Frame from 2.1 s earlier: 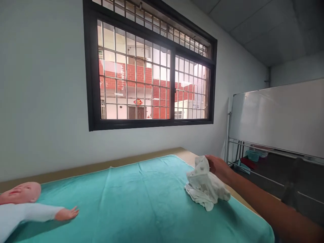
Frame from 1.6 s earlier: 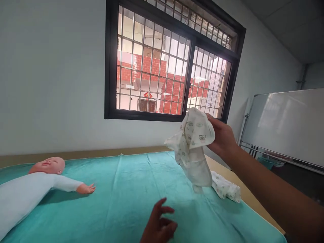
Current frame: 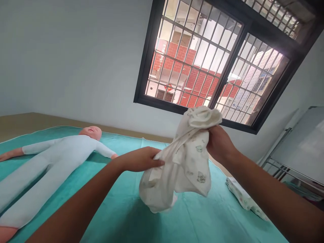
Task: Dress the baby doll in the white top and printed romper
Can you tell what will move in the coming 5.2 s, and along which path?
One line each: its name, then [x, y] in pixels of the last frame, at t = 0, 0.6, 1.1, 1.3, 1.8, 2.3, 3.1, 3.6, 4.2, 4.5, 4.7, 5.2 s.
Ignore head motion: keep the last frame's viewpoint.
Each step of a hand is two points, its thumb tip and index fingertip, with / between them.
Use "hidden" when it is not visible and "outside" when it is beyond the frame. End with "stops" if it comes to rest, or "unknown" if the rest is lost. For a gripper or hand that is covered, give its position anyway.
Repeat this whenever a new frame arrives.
white baby top with sleeves: [178, 162] [163, 174] [153, 184] [159, 175] [176, 191] [180, 215] [157, 194] [156, 189] stops
left hand: [165, 160]/[162, 161] [160, 145]/[158, 148] [154, 138]/[150, 139] [149, 132]/[145, 133] [130, 186]/[141, 177] [139, 182]/[133, 175] [140, 162]/[140, 160] [140, 164]/[140, 159] [142, 163]/[141, 160] stops
right hand: [203, 122]/[200, 121] [184, 176]/[181, 151] [162, 192]/[156, 182] [184, 160]/[178, 161] [226, 160]/[225, 168] [237, 203]/[228, 212] [180, 164]/[180, 167] [187, 157]/[186, 158] [188, 154]/[189, 151] [188, 154]/[189, 151] [189, 155]/[190, 151] [191, 153]/[193, 151]

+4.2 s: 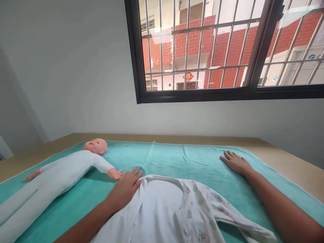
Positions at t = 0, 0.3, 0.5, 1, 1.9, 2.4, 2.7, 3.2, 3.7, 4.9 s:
white baby top with sleeves: [162, 213] [162, 213] [162, 213] [162, 213] [162, 213] [162, 213] [159, 234] [162, 227] [162, 231] [155, 238]
left hand: [142, 181]/[145, 174] [143, 181]/[145, 173] [143, 182]/[145, 174] [143, 182]/[147, 174] [143, 182]/[146, 175] [126, 234]/[138, 220] outside outside outside outside
right hand: [223, 159]/[225, 153] [223, 159]/[225, 153] [224, 160]/[226, 152] [228, 156]/[231, 152] [242, 175]/[239, 168] [286, 240]/[271, 219] [253, 230]/[245, 216] [242, 203]/[229, 196] [204, 222]/[211, 226] [191, 233]/[198, 238]

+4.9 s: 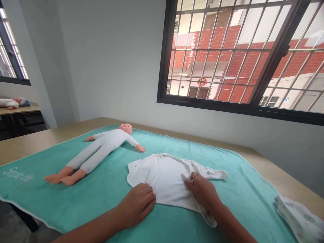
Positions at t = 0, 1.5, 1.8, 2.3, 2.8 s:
white baby top with sleeves: [168, 180] [174, 183] [172, 182] [171, 182] [168, 180]
left hand: [154, 200]/[152, 205] [154, 200]/[153, 205] [154, 201]/[153, 205] [153, 200]/[153, 205] [110, 162]/[112, 159]
right hand: [189, 181]/[192, 184] [222, 185]/[212, 176] [194, 183]/[192, 171] [193, 184]/[191, 172] [191, 162]/[189, 159]

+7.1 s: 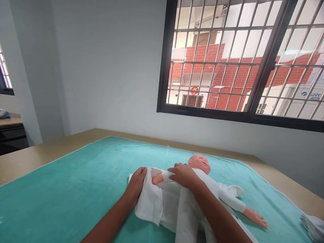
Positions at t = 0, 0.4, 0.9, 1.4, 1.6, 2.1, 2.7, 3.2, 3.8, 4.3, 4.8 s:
white baby top with sleeves: [154, 201] [173, 194] [169, 195] [167, 192] [171, 188] [226, 216] [185, 194] [196, 185] [183, 198] [188, 194] [209, 204]
baby doll: [197, 199] [193, 198] [197, 192] [190, 193] [186, 195] [190, 200] [190, 200] [190, 200] [190, 200] [190, 200] [188, 196]
left hand: [148, 168]/[151, 174] [181, 167]/[182, 172] [182, 171]/[176, 172] [184, 161]/[185, 166] [189, 161]/[190, 169] [200, 188]/[210, 189] [176, 207]/[176, 199] [193, 216]/[208, 220] [167, 228]/[163, 233] [174, 225]/[173, 210] [232, 238]/[228, 238]
right hand: [171, 176]/[170, 175] [176, 170]/[172, 168] [207, 166]/[210, 180] [200, 173]/[197, 181] [193, 175]/[191, 182] [193, 175]/[190, 183] [194, 175]/[191, 183] [194, 176]/[190, 181] [194, 175]/[191, 182] [195, 176]/[194, 185] [229, 211]/[228, 207]

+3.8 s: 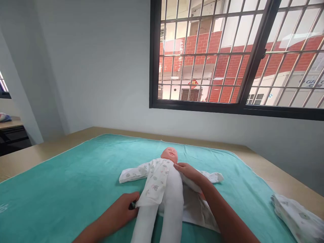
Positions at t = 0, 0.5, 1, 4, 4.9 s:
white baby top with sleeves: [161, 184] [163, 180] [185, 188] [179, 189] [157, 198]
baby doll: [165, 187] [165, 187] [168, 182] [153, 198] [153, 198]
left hand: [143, 208]/[140, 212] [146, 204]/[149, 193] [190, 211]/[189, 211] [183, 179]/[179, 177] [156, 174]/[164, 169]
right hand: [175, 164]/[174, 171] [176, 165]/[177, 173] [206, 194]/[206, 190] [180, 211]/[172, 192] [274, 224]/[267, 208]

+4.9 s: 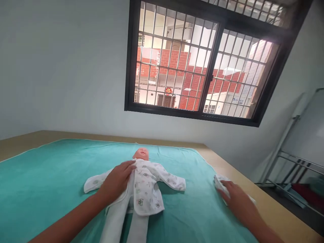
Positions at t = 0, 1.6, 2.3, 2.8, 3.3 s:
printed baby romper: [225, 186] hidden hidden hidden outside
right hand: [212, 191]/[209, 183] [151, 234]/outside unknown

